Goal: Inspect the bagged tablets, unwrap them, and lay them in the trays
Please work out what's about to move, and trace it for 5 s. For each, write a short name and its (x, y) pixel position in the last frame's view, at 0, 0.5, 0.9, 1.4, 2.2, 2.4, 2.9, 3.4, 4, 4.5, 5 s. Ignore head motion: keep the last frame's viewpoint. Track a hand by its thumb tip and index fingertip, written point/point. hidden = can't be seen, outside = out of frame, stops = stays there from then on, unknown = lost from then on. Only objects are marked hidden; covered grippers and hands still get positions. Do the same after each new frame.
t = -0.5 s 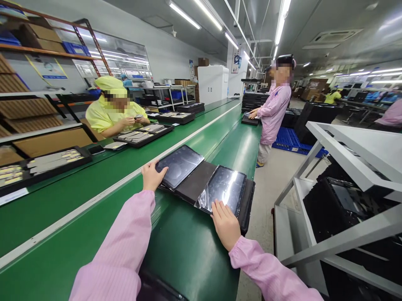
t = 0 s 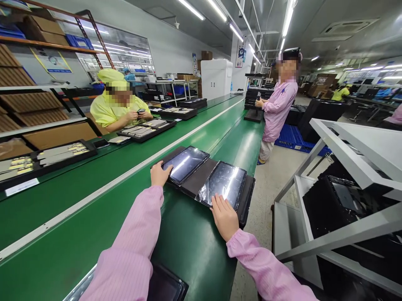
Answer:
right hand: (212, 206)/(210, 197) (214, 206)/(210, 198) (212, 204)/(209, 193) (148, 248)/(149, 226) unknown

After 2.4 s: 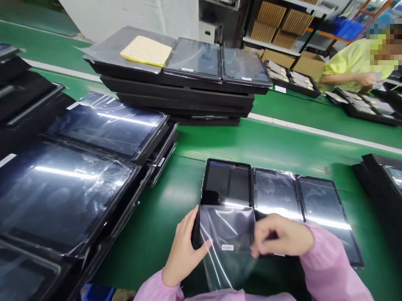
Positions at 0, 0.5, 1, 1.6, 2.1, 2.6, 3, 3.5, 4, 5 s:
clear plastic film with label: (227, 244) (252, 229) (204, 196) (212, 202) (224, 201) (223, 194) stops
clear plastic film with label: (278, 201) (278, 201) (278, 201) (278, 201) (278, 201) (278, 214) (324, 255) (312, 210) (261, 204) (291, 207)
left hand: (204, 235)/(197, 205) (201, 229)/(197, 204) (201, 221)/(194, 203) (202, 220)/(194, 201) (234, 230)/(240, 213) (251, 233)/(242, 202) (249, 238)/(243, 204) (255, 227)/(245, 199) (259, 225)/(245, 200) (334, 255)/(321, 255)
right hand: (255, 239)/(260, 248) (283, 196)/(286, 199) (212, 154)/(203, 143) (239, 160)/(231, 151) (284, 162)/(277, 158) (287, 196)/(281, 199) (377, 262)/(382, 279) (320, 192)/(305, 177) (272, 173)/(262, 159) (373, 256)/(358, 249)

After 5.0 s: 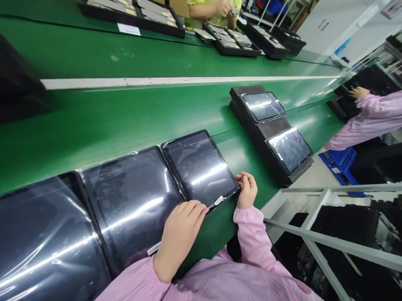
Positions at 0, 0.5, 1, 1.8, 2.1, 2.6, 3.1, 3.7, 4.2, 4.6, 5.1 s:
black tablet: (47, 247) (47, 247) (47, 247) (47, 247) (47, 247) (47, 247) (47, 247) (47, 247) (47, 247) (47, 247) (64, 244)
black tablet: (200, 170) (200, 170) (200, 170) (200, 170) (200, 170) (200, 170) (200, 170) (200, 170) (206, 174) (212, 187) (165, 192)
clear plastic film with label: (47, 248) (47, 248) (47, 248) (47, 248) (47, 248) (47, 248) (47, 248) (47, 248) (47, 248) (47, 248) (77, 232)
clear plastic film with label: (200, 170) (189, 171) (184, 169) (184, 168) (202, 169) (162, 216) (169, 248) (205, 172) (206, 172) (214, 179) (168, 188)
left hand: (205, 208)/(205, 211) (187, 210)/(187, 215) (185, 215)/(187, 217) (191, 216)/(193, 218) (206, 224)/(214, 222) (209, 226)/(210, 233) (208, 223)/(213, 224) (204, 215)/(208, 205) (203, 205)/(198, 187) (153, 221)/(140, 194) outside
right hand: (245, 175)/(240, 175) (222, 212)/(216, 206) (217, 216)/(208, 213) (216, 213)/(211, 211) (236, 191)/(226, 183) (208, 245)/(200, 264) (224, 249)/(228, 249) (220, 176)/(226, 168) (222, 173)/(224, 172) (243, 174)/(247, 157) (193, 184)/(198, 168)

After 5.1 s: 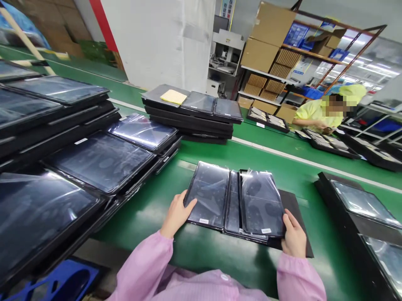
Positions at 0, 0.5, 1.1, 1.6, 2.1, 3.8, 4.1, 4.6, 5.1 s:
black tablet: (209, 194) (205, 186) (259, 226) (246, 206) (249, 207) (278, 179) (275, 179) (270, 182) (278, 179)
black tablet: (234, 205) hidden hidden hidden hidden (286, 181) (282, 181) (277, 184) (286, 181)
black tablet: (261, 203) (249, 205) (244, 181) hidden hidden (290, 184) (286, 184) (281, 187) (291, 184)
clear plastic film with label: (209, 194) (206, 185) (260, 225) (246, 206) (251, 206) hidden hidden hidden hidden
clear plastic film with label: (261, 203) (249, 205) (244, 181) hidden hidden hidden hidden hidden hidden
left hand: (194, 199)/(190, 194) (199, 183)/(189, 180) (247, 215)/(241, 213) (234, 199)/(228, 199) (249, 199)/(237, 194) unknown
right hand: (280, 211)/(279, 207) (264, 218)/(266, 216) (278, 217)/(267, 214) (258, 202)/(260, 210) (264, 197)/(263, 202) (277, 209)/(289, 168) (285, 196)/(291, 171) (289, 195)/(290, 170) (294, 195)/(292, 171)

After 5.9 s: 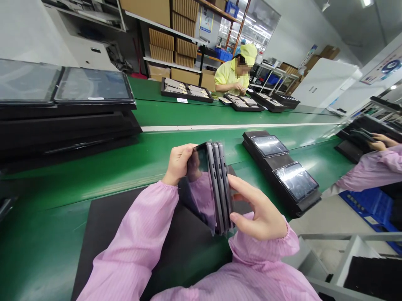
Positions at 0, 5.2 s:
black tablet: (207, 188) (195, 178)
black tablet: (220, 188) (204, 178)
black tablet: (227, 186) (211, 177)
right hand: (231, 213)/(223, 173) (220, 199)/(209, 165)

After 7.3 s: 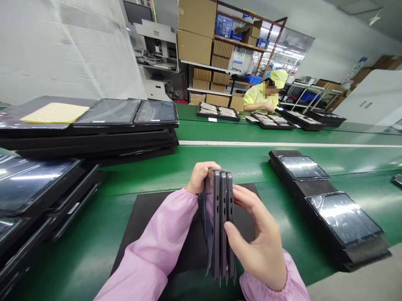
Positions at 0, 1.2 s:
black tablet: (231, 222) (232, 231)
right hand: (227, 221)/(226, 191) (230, 216)/(230, 200)

